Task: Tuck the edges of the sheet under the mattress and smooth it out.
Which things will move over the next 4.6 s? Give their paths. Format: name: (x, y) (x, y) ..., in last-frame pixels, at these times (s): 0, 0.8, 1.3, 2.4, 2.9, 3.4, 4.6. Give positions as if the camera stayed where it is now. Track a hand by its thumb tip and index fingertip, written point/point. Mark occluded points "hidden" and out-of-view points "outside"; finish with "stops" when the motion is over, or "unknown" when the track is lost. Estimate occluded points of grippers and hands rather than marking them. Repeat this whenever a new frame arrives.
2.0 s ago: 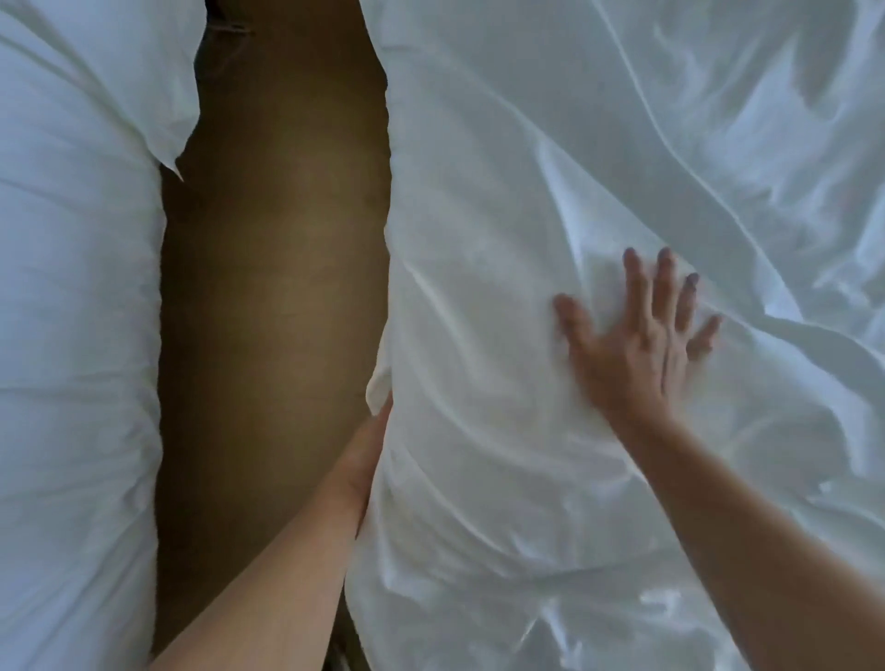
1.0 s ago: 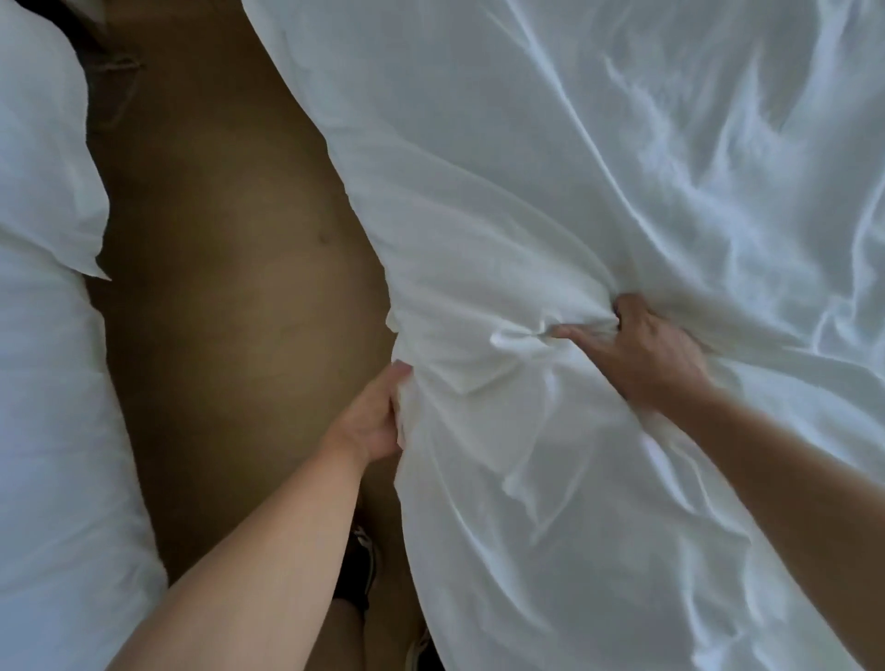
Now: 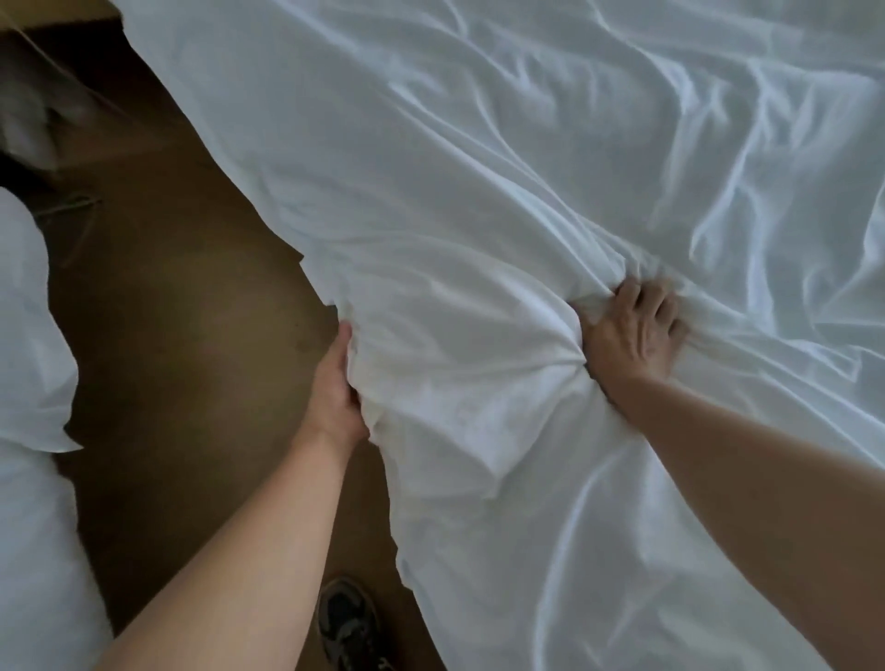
white duvet sheet: (608, 277) (560, 246) (545, 186) (434, 16) outside outside outside
left hand: (357, 318)/(394, 316) (386, 246)/(368, 272) (338, 312)/(359, 326) (258, 97)/(284, 131) outside/(279, 42) (218, 2)/(202, 30) outside
right hand: (575, 302)/(628, 297) (570, 169)/(636, 157) (518, 240)/(563, 216) (431, 32)/outside (410, 45)/(463, 18) (398, 105)/(481, 42) outside

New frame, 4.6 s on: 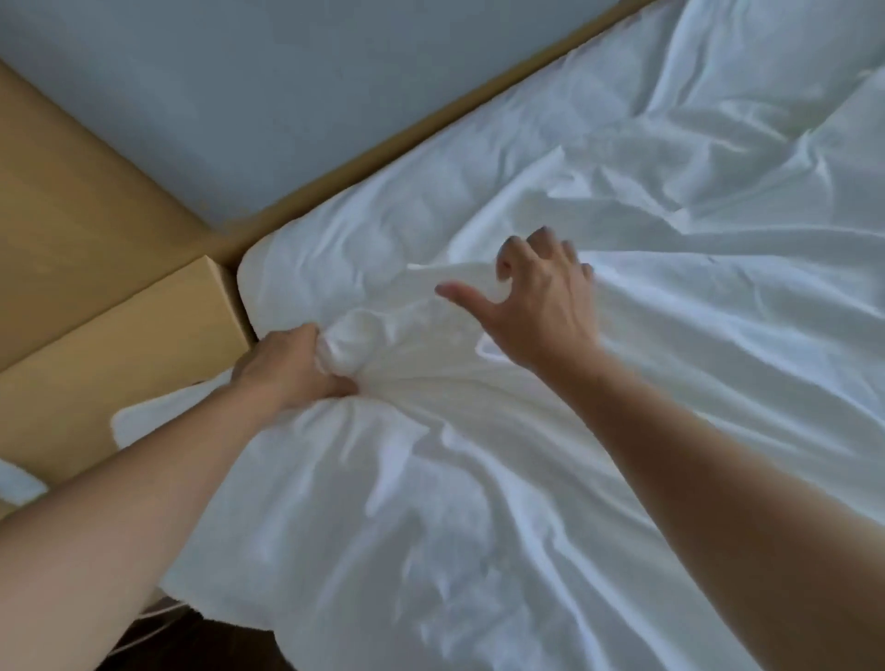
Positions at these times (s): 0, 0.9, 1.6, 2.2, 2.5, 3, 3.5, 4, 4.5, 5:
white duvet sheet: (581, 429) (746, 244) outside outside outside (821, 299) (836, 324) (844, 293) outside outside
left hand: (367, 392)/(323, 353) (493, 243)/(467, 216) (682, 131)/(651, 168) outside (774, 238)/(764, 191) (495, 195)/(480, 199) (497, 206)/(469, 214) (609, 178)/(595, 151) (853, 155)/(788, 148) (744, 142)/(728, 121)
right hand: (448, 281)/(506, 282) (620, 131)/(610, 161) (687, 114)/(673, 133) outside outside (612, 165)/(663, 156) (705, 294)/(714, 340) (789, 251)/outside (766, 233)/(789, 261) (841, 199)/outside

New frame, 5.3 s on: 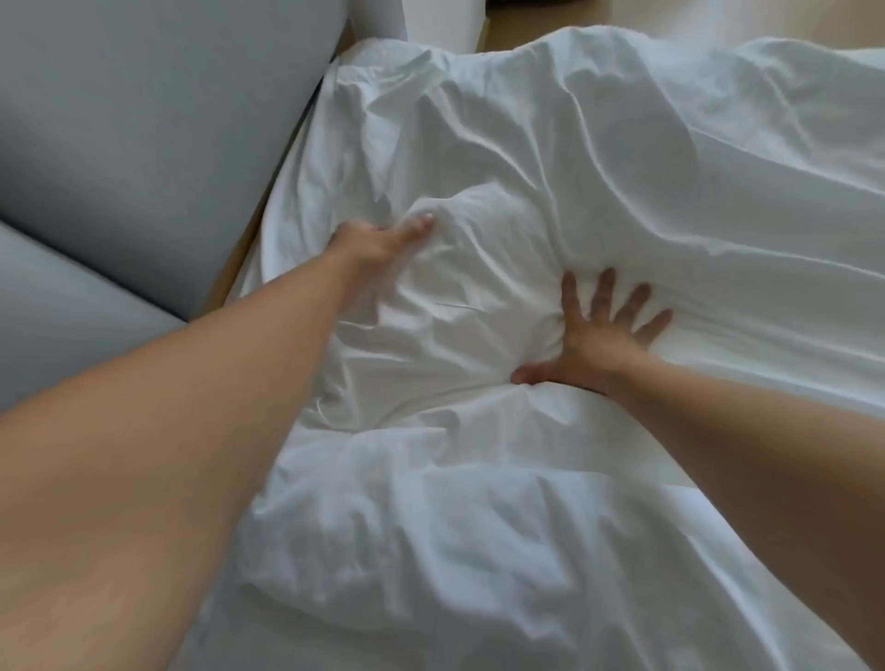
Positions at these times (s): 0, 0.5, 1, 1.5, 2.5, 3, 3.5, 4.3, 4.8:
white duvet sheet: (608, 374) (587, 308) (596, 276) (621, 249) (846, 589) outside outside outside outside
left hand: (444, 209)/(405, 239) (477, 200)/(465, 190) (486, 147)/(482, 172) (553, 205)/(542, 148) (820, 628)/(705, 498) outside outside unknown
right hand: (509, 373)/(571, 270) (515, 342)/(569, 267) (520, 326)/(568, 268) (524, 322)/(569, 263) outside outside outside unknown

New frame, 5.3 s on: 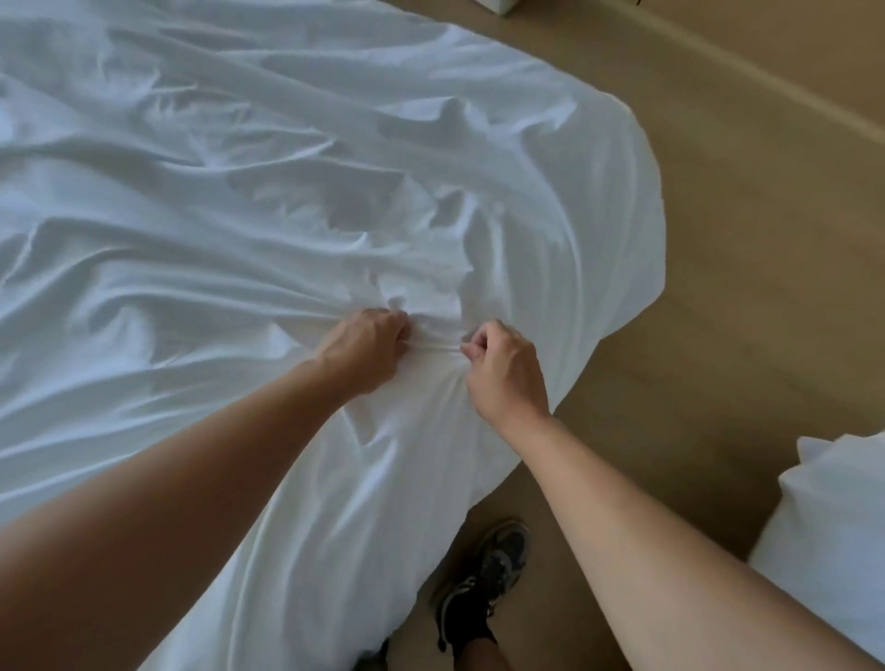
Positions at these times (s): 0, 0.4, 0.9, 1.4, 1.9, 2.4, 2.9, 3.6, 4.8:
white duvet sheet: (263, 277) (297, 219) (350, 157) (392, 147) (464, 100) (374, 62) (279, 62) (242, 33) (107, 40)
left hand: (398, 340)/(395, 340) (494, 251)/(472, 219) (553, 176)/(543, 167) (597, 125)/(591, 119) (632, 85)/(625, 87) (486, 59)/(481, 66) outside (391, 7)/(317, 46) outside
right hand: (473, 345)/(478, 355) (560, 223)/(586, 212) (651, 183)/(650, 177) (639, 172)/(640, 179) (696, 114)/(707, 118) (598, 80)/(596, 93) outside/(554, 20) outside outside

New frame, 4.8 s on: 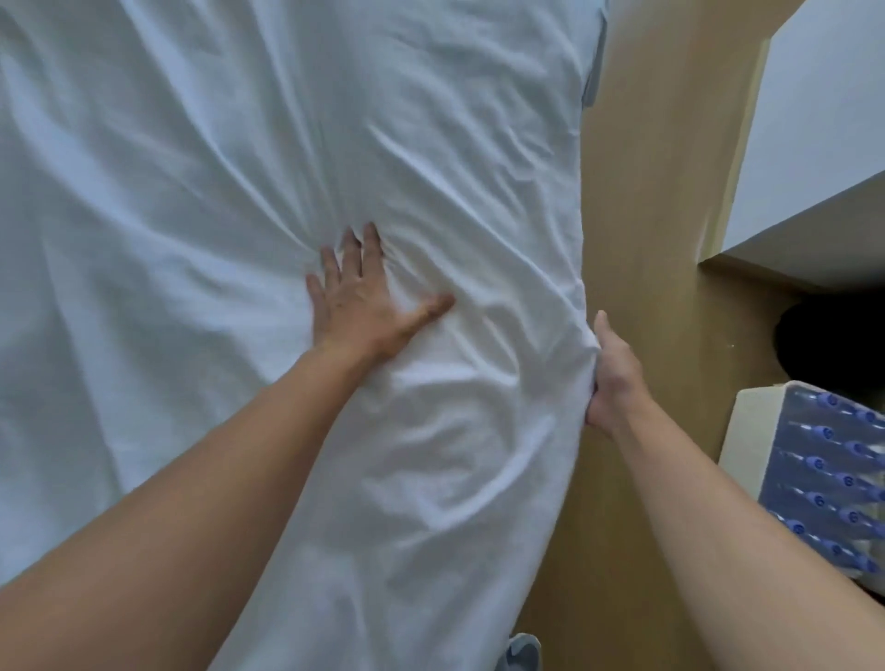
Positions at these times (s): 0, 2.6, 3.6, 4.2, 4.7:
white duvet sheet: (263, 291) (376, 11) outside outside outside
left hand: (447, 290)/(361, 222) (497, 34)/(442, 2) outside outside outside
right hand: (595, 313)/(554, 332) (626, 4)/outside outside outside outside

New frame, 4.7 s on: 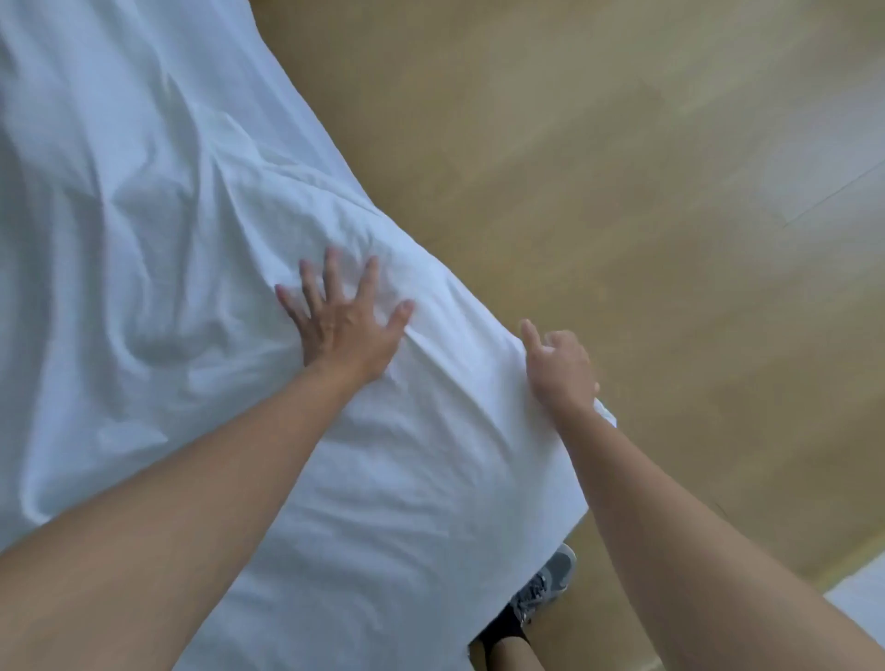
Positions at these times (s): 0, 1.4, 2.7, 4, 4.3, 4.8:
white duvet sheet: (221, 374) (124, 213) (96, 159) (54, 132) (47, 132) (14, 51)
left hand: (410, 300)/(370, 258) (249, 150)/(209, 186) (184, 109)/(202, 99) (158, 70)/(120, 86) (171, 56)/(168, 78) (145, 9)/(160, 46)
right hand: (527, 320)/(535, 346) (256, 119)/(303, 140) (236, 112)/(270, 137) (239, 95)/(264, 105) (181, 77)/(215, 99) outside/(165, 0)

